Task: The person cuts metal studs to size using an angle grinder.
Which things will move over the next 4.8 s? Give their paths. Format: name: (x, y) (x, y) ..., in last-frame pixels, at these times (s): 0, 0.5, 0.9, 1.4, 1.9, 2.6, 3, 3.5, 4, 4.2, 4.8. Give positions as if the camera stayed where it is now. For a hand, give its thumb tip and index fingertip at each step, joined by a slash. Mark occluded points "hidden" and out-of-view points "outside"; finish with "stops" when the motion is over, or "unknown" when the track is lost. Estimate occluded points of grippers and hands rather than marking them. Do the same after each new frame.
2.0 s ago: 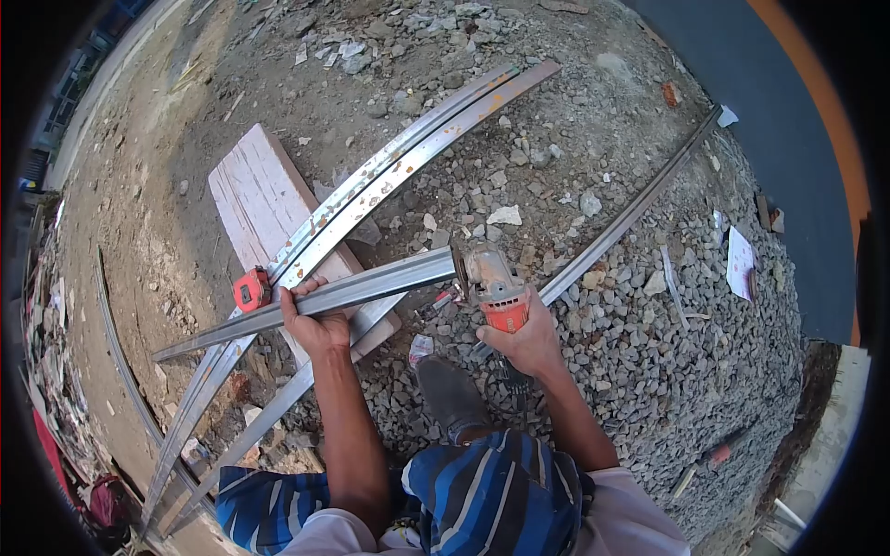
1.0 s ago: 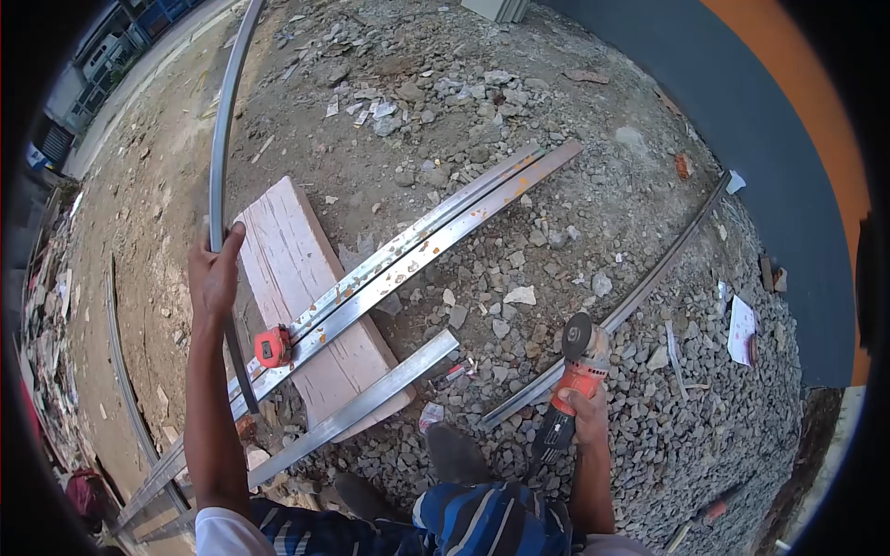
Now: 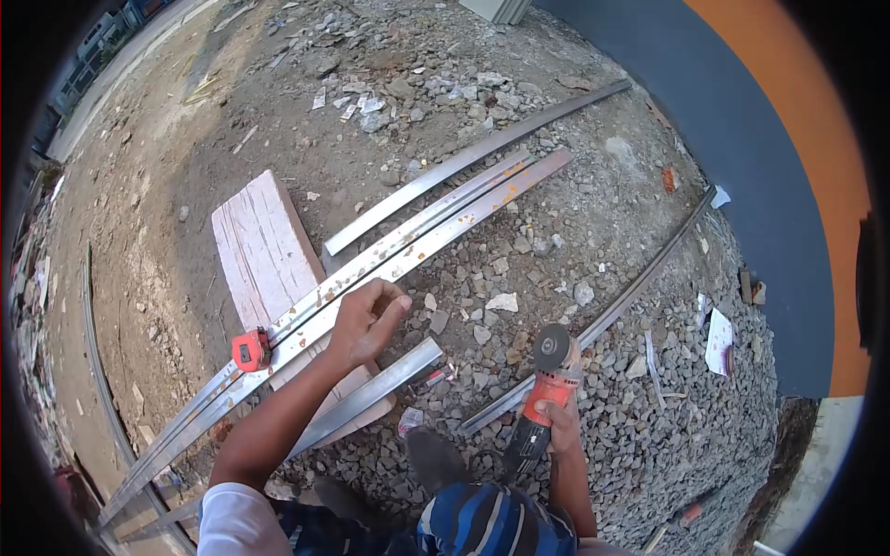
red and black angle grinder: (548, 398) (551, 416) (576, 406) (609, 404) (615, 409) (620, 414) (624, 424) (621, 423) (618, 421) (620, 422) (625, 431)
long metal stud: (306, 438) (238, 484) (238, 467) (260, 432) (394, 371) (432, 353) (469, 310) (468, 314) (472, 320) (473, 319) (504, 298)
left hand: (407, 304)/(399, 303) (354, 430)/(335, 403) (465, 328)/(445, 306) (274, 446)/(252, 422) (436, 353)/(418, 321) (437, 360)/(422, 332) (505, 298)/(488, 273) (481, 326)/(449, 313) (484, 333)/(454, 317) (488, 330)/(458, 317) (518, 392)/(516, 359)
right hand: (539, 407)/(534, 389) (547, 419)/(541, 403) (518, 382)/(507, 379) (619, 403)/(601, 393) (618, 409)/(601, 400) (620, 415)/(603, 406) (626, 426)/(612, 412) (620, 426)/(606, 415) (618, 425)/(604, 413) (623, 425)/(609, 411) (631, 434)/(615, 419)

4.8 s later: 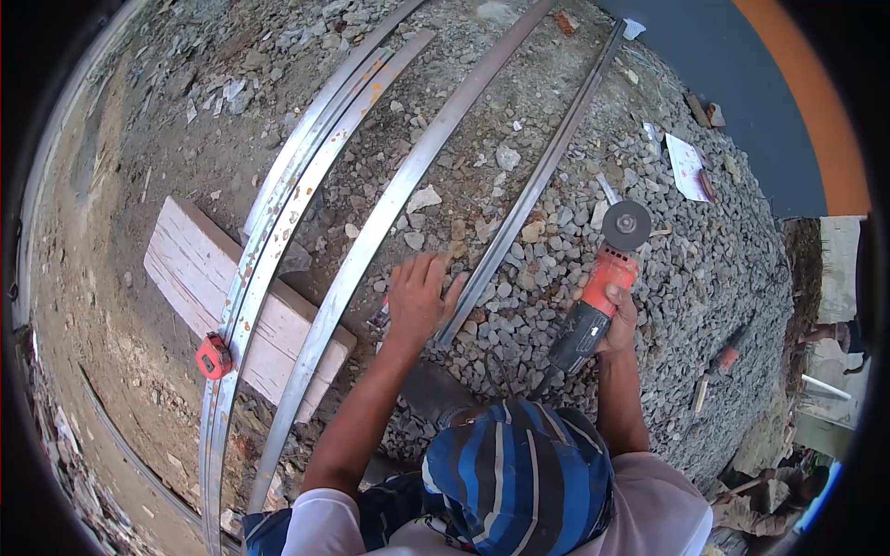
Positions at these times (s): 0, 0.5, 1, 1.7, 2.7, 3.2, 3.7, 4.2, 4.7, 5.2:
red and black angle grinder: (604, 286) (613, 290) (599, 286) (592, 289) (582, 284) (579, 286) (577, 287) (567, 282) stops
short metal stud: (542, 174) (545, 153) (485, 97) (490, 60) (488, 64) (487, 65) (476, 78) (481, 82) (477, 90) (499, 69)
left hand: (464, 283)/(443, 248) (476, 301)/(451, 289) (420, 241)/(389, 229) (417, 193)/(386, 187) (415, 198)/(391, 185) (420, 192)/(394, 182) (395, 230)/(365, 222) (394, 237)/(366, 231) (367, 280)/(341, 263) (387, 228)/(354, 203)
right hand: (611, 287)/(587, 276) (619, 290)/(598, 281) (600, 287)/(583, 278) (592, 289)/(579, 279) (581, 286)/(569, 275) (578, 286)/(567, 275) (576, 289)/(564, 277) (568, 285)/(552, 275) stops

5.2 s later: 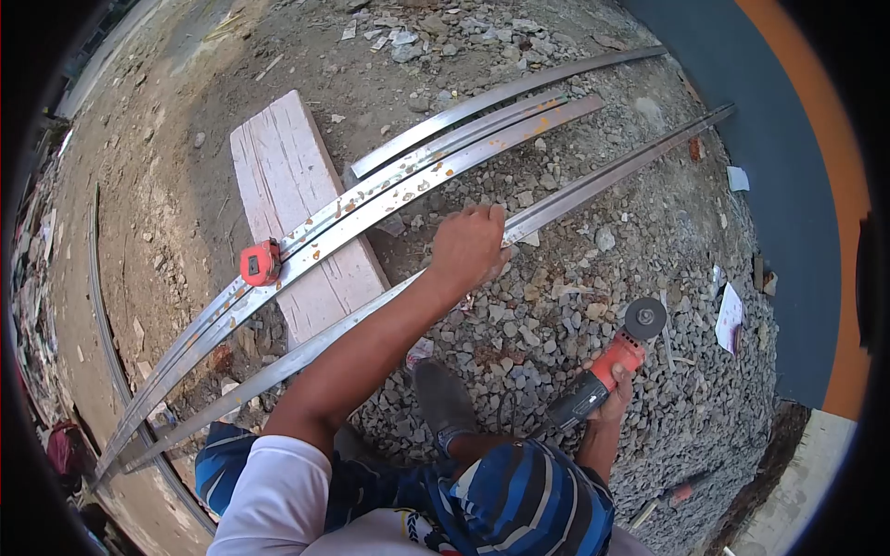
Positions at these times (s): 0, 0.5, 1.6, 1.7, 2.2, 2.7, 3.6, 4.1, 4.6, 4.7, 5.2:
red and black angle grinder: (613, 364) (621, 362) (597, 352) (597, 349) (603, 347) (606, 348) hidden hidden hidden hidden hidden
red tape measure: (260, 263) (260, 263) (298, 304) (300, 300) (302, 329) (248, 354) (254, 346) stops
left hand: (510, 247)/(497, 210) (502, 262)/(482, 206) (319, 330)/(298, 278) (319, 323)/(298, 273) (319, 356)/(306, 302) (253, 344)/(249, 350) (66, 376)/(91, 355) unknown
right hand: (617, 366)/(600, 354) (629, 361)/(613, 346) (607, 343)/(590, 331) (606, 346)/(590, 334) (613, 344)/(600, 333) (616, 348)/(601, 335) unknown

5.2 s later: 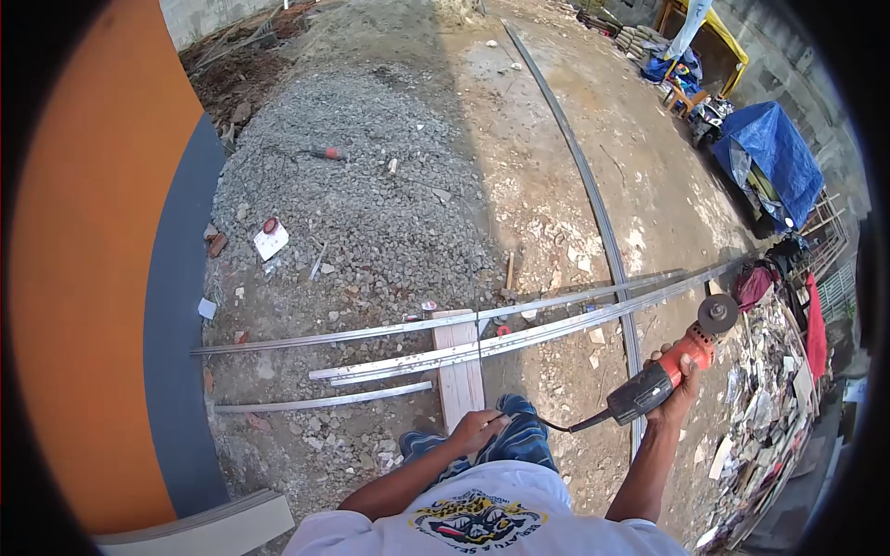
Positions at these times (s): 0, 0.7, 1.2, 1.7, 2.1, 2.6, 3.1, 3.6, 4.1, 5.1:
red and black angle grinder: (674, 366) (736, 439) (661, 399) (533, 389) (478, 375) (430, 353) (421, 351) stops
short metal stud: (285, 343) (285, 343) (285, 343) (285, 343) (285, 343) (309, 336) stops
left hand: (507, 421)/(506, 424) (596, 447)/(595, 417) (437, 436)/(423, 423) (392, 508)/(386, 509) (375, 376)/(370, 369) (370, 340)/(365, 329) stops
right hand: (686, 356)/(673, 345) (742, 438)/(736, 428) (660, 404)/(659, 386) (530, 392)/(532, 377) (476, 379)/(475, 367) (426, 355)/(426, 352) (415, 352)/(417, 351) stops

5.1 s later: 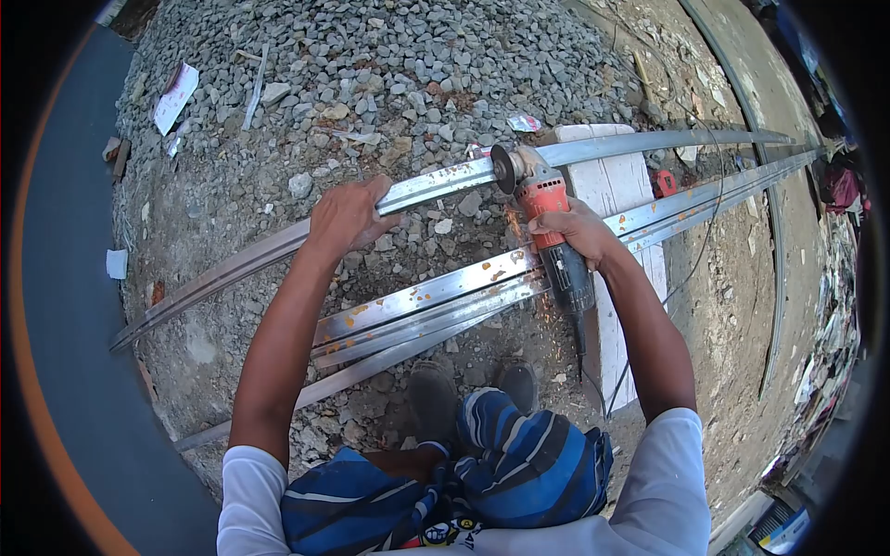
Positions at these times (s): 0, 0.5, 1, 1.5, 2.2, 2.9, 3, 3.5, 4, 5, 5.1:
red and black angle grinder: (547, 220) (549, 222) (552, 227) (545, 204) (545, 205) (548, 217) (551, 226) (605, 236) (609, 243) (597, 253) (588, 255)
long metal stud: (542, 156) (547, 157) (544, 156) (549, 153) (545, 155) (550, 154) (549, 154) (544, 161) (544, 161) (529, 175) (521, 178)
short metal stud: (281, 243) (284, 243) (283, 243) (284, 243) (284, 244) (283, 244) (283, 245) (288, 233) (340, 418) (353, 415) (353, 415)
left hand: (396, 222)/(377, 200) (396, 221)/(383, 193) (395, 222)/(378, 196) (392, 222)/(381, 195) (392, 223)/(375, 199) (394, 223)/(371, 199) (395, 222)/(372, 200) (331, 247)/(292, 221) (396, 434)/(361, 409) (373, 244)/(345, 231) (372, 243)/(346, 234)
right hand: (533, 226)/(535, 216) (535, 229)/(535, 218) (537, 233)/(536, 226) (529, 210)/(531, 206) (531, 211)/(533, 208) (535, 222)/(536, 221) (538, 229)/(537, 226) (601, 237)/(585, 233) (604, 248)/(589, 239) (592, 263)/(578, 245) (583, 264)/(570, 247)

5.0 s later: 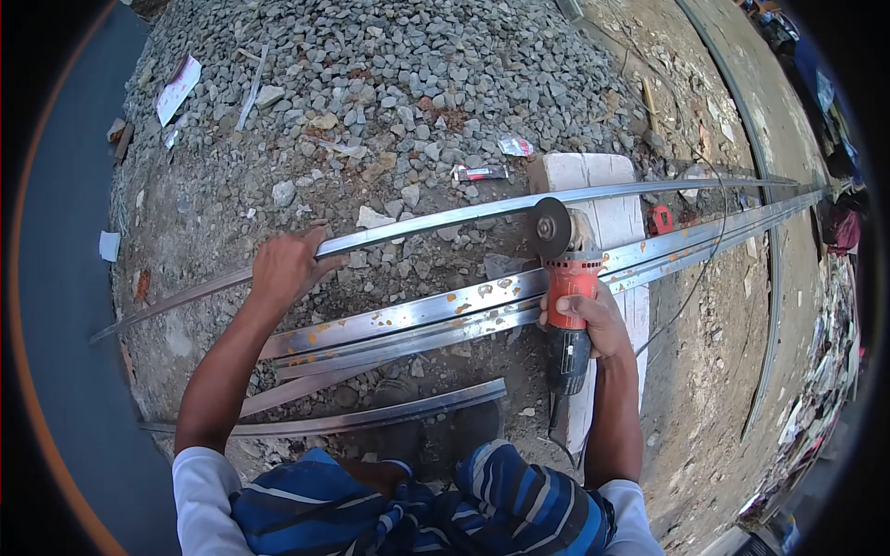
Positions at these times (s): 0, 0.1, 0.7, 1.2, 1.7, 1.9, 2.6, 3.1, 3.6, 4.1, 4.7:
red and black angle grinder: (570, 295) (559, 296) (534, 288) (533, 283) (532, 281) (532, 280) (529, 278) (548, 303) (545, 312) (541, 321) (539, 320)
long metal stud: (501, 207) (492, 209) (465, 218) (460, 219) (461, 225) (459, 226) (460, 227) (475, 239) (478, 249) (476, 257) (473, 259)
left hand: (340, 263)/(315, 247) (340, 261)/(315, 250) (338, 262)/(314, 255) (338, 265)/(314, 257) (339, 269)/(316, 260) (339, 268)/(317, 260) (340, 271)/(316, 260) (360, 295)/(330, 264) (359, 301)/(342, 282) (360, 302)/(341, 291) (369, 301)/(341, 291)
right hand: (562, 305)/(552, 283) (552, 307)/(542, 286) (519, 303)/(516, 284) (517, 295)/(516, 275) (514, 290)/(516, 272) (514, 291)/(516, 270) (513, 290)/(514, 270) (535, 316)/(531, 291) (532, 325)/(528, 304) (523, 334)/(526, 314) (521, 335)/(525, 311)

